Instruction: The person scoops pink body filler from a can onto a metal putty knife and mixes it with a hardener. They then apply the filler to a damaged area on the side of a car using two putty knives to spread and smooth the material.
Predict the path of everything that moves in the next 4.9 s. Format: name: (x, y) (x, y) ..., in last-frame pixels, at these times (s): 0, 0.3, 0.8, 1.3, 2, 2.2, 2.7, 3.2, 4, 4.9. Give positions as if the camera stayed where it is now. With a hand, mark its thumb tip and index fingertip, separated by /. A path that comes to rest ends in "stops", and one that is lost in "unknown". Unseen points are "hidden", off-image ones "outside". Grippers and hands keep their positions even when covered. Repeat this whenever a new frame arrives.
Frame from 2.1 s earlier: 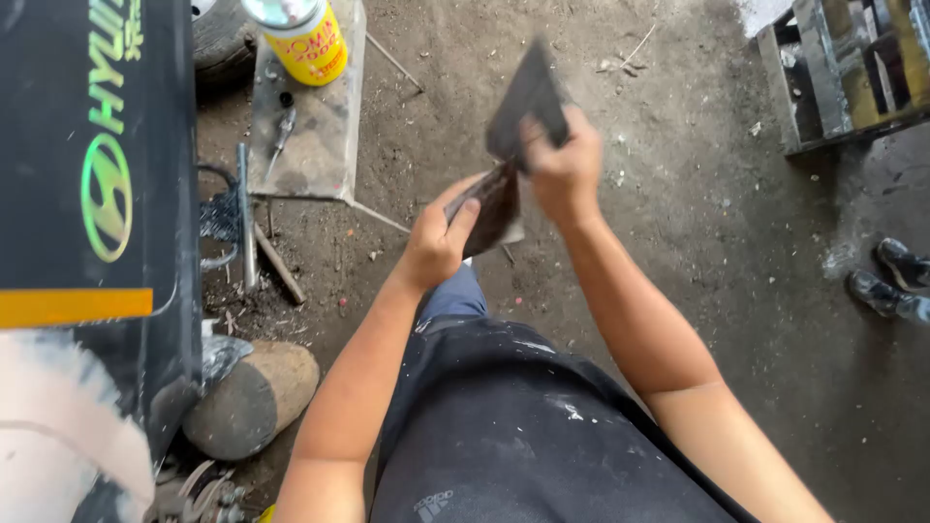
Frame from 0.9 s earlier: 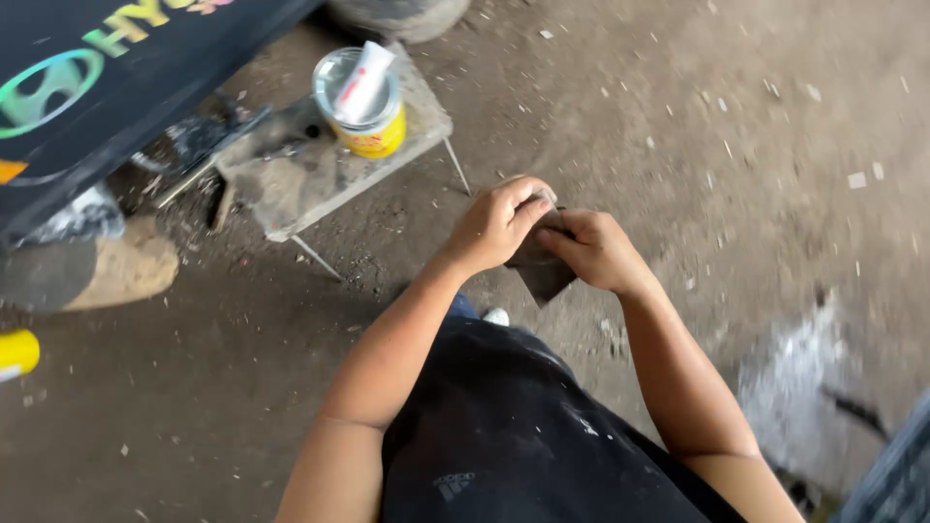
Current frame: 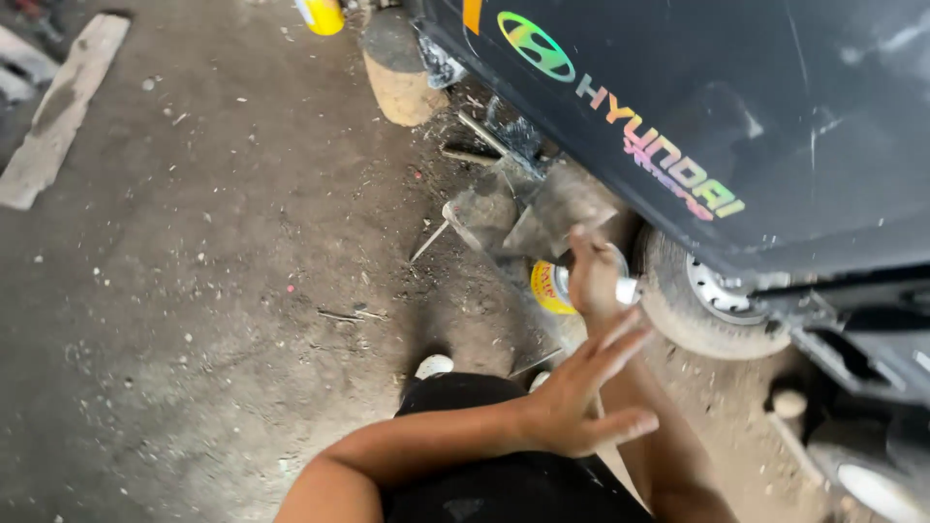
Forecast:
large metal putty knife: (535, 232) (529, 295) (550, 338) (485, 363) (425, 358) (419, 349) (556, 259) (590, 218) (550, 267) (513, 309)
small metal putty knife: (573, 203) (562, 251) (571, 266) (549, 358) (480, 366) (475, 353) hidden hidden (594, 288) (569, 367)
left hand: (646, 425)/(645, 326) (517, 239)/(490, 211) (548, 358)/(557, 318) (431, 393)/(503, 343) (469, 387)/(460, 352) (475, 376)/(458, 333) (586, 278)/(566, 263) (626, 232)/(566, 224) (556, 293)/(565, 250) (492, 331)/(510, 308)
right hand: (577, 232)/(566, 242) (585, 259)/(569, 253) (593, 278)/(575, 270) (573, 352)/(561, 322) (536, 349)/(529, 341) (541, 354)/(528, 344) (610, 288)/(578, 256) (676, 274)/(648, 236) (620, 338)/(600, 272) (583, 330)/(563, 320)

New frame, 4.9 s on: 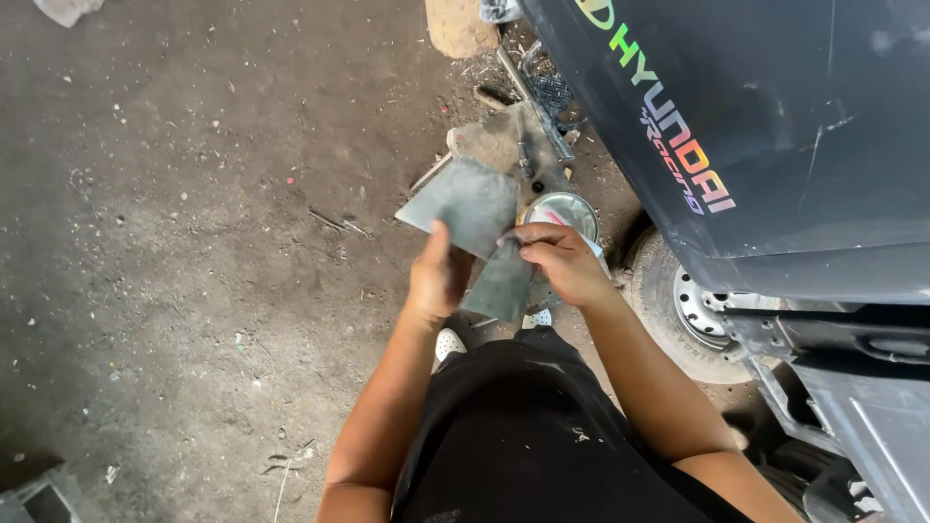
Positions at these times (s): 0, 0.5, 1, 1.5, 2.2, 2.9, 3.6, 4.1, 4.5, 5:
large metal putty knife: (462, 203) (484, 265) (523, 304) (561, 304) (486, 214) (510, 262) (534, 309) (516, 279) (494, 238) (551, 208)
small metal putty knife: (501, 283) (545, 265) (621, 273) (602, 273) (577, 187) (577, 162) (544, 230) (552, 239) (584, 221) (655, 180)
white hardener tube: (564, 227) (564, 227) (564, 227) (557, 223) (529, 133) (501, 175) stops
round metal can lid: (561, 219) (561, 219) (561, 219) (553, 226) (512, 153) (499, 175) stops
left hand: (434, 216)/(460, 204) (473, 261)/(472, 250) (512, 267)/(511, 266) (544, 269)/(521, 265) (480, 179)/(479, 177) (454, 227)/(464, 232) (518, 279)/(530, 271) (498, 280)/(498, 277) (473, 252)/(475, 232) (523, 200)/(524, 196)
right hand: (525, 252)/(510, 236) (566, 255)/(547, 254) (595, 229)/(601, 216) (570, 247)/(572, 220) (541, 162)/(546, 144) (590, 120)/(571, 144) (550, 236)/(549, 232) (568, 237)/(554, 227) (604, 228)/(592, 213) (682, 193)/(680, 173)

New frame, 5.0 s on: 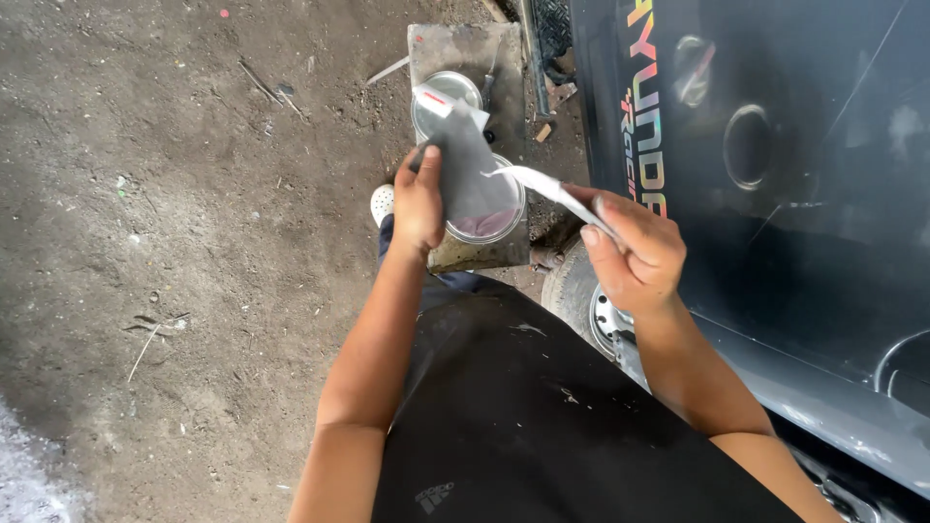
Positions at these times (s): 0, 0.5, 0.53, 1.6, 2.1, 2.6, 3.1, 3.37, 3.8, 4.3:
large metal putty knife: (468, 171) (453, 176) (452, 174) (373, 202) (425, 173) (491, 180) (416, 182) (394, 203) (387, 190) (485, 187)
small metal putty knife: (559, 196) (513, 175) (511, 173) (467, 204) (529, 204) (544, 214) (495, 182) (494, 190) (493, 201) (543, 194)
left hand: (434, 150)/(443, 144) (419, 165)/(432, 143) (416, 166)/(429, 144) (326, 218)/(355, 184) (392, 161)/(404, 150) (468, 163)/(486, 144) (376, 165)/(400, 141) (354, 192)/(374, 168) (352, 201)/(361, 168) (447, 161)/(469, 149)
right hand: (585, 223)/(588, 200) (522, 212)/(520, 205) (521, 208)/(518, 201) (489, 207)/(475, 195) (551, 222)/(544, 197) (533, 252)/(551, 242) (523, 199)/(494, 177) (476, 210)/(470, 204) (518, 210)/(494, 197) (575, 224)/(556, 207)

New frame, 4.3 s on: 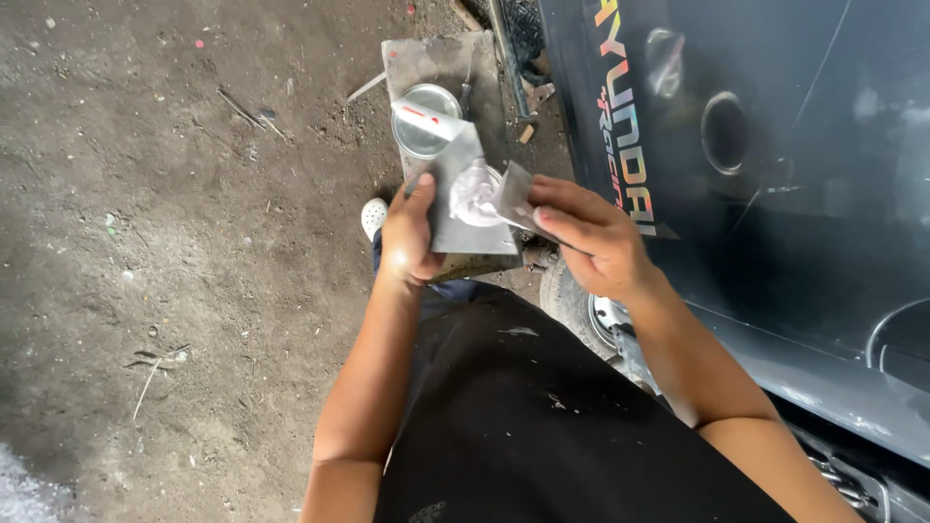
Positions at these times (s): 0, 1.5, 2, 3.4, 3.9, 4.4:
large metal putty knife: (468, 196) (446, 182) (479, 180) (444, 156) (464, 198) (345, 170)
small metal putty knife: (523, 200) (531, 222) (516, 177) (510, 170) (481, 84) (327, 99)
white hardener tube: (427, 119) (427, 119) (427, 119) (427, 119) (427, 119) (412, 90)
left hand: (428, 174)/(449, 160) (403, 186)/(402, 157) (466, 207)/(463, 176) (398, 150)/(402, 129) (434, 159)/(452, 148) (303, 154)/(326, 153)
right hand: (558, 227)/(537, 212) (535, 246)/(526, 194) (502, 248)/(495, 215) (529, 218)/(507, 169) (543, 84)/(514, 62) (430, 134)/(427, 104)

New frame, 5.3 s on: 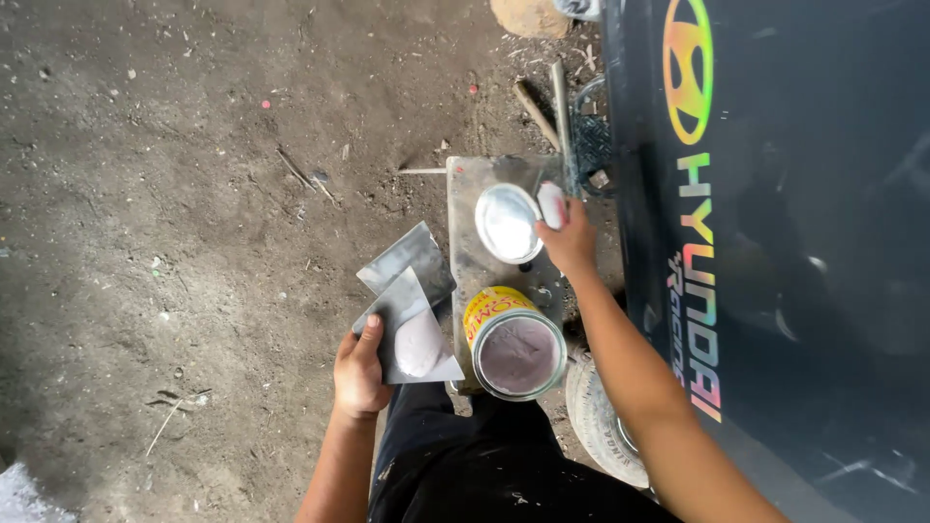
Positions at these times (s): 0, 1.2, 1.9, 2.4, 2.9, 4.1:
large metal putty knife: (410, 331) (417, 428) (388, 486) (387, 494) (403, 502) (399, 500)
small metal putty knife: (404, 259) (400, 354) (371, 406) (375, 414) (394, 423) (397, 417)
white hardener tube: (552, 205) (581, 351) outside outside outside (519, 418)
round metal can lid: (509, 222) (520, 357) (488, 423) stops
left hand: (371, 317)/(391, 308) (370, 427)/(391, 401) (348, 469)/(374, 446) (350, 475)/(376, 450) (368, 482)/(391, 454) (356, 487)/(384, 453)
right hand: (535, 226)/(559, 203) (555, 355)/(591, 327) (440, 520)/(441, 492) outside/(446, 515) outside (508, 376)/(508, 354)

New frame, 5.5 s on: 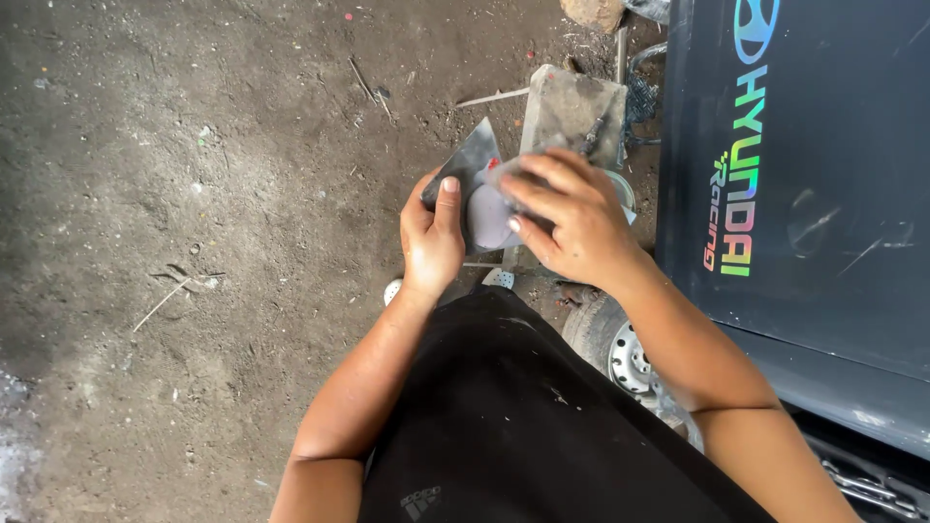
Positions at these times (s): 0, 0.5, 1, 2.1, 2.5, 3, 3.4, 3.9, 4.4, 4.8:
large metal putty knife: (472, 186) (460, 178) (445, 172) (434, 176) (429, 173) (433, 180) (451, 195) (466, 185) (435, 203) (377, 185)
small metal putty knife: (526, 171) (513, 199) (543, 196) (535, 192) (494, 193) (488, 202) (505, 223) (508, 192) (492, 234) (457, 206)
left hand: (451, 181)/(455, 168) (430, 169)/(440, 159) (399, 163)/(413, 151) (386, 163)/(398, 157) (404, 175)/(404, 158) (408, 187)/(413, 170) (409, 189)/(418, 167) (455, 211)/(451, 180) (392, 196)/(404, 181) (345, 194)/(342, 175)
right hand: (519, 216)/(514, 179) (504, 243)/(492, 206) (530, 226)/(522, 198) (521, 231)/(516, 193) (481, 257)/(471, 226) (478, 265)/(467, 235) (507, 264)/(496, 218) (502, 247)/(493, 214) (505, 291)/(490, 262) (457, 267)/(437, 237)

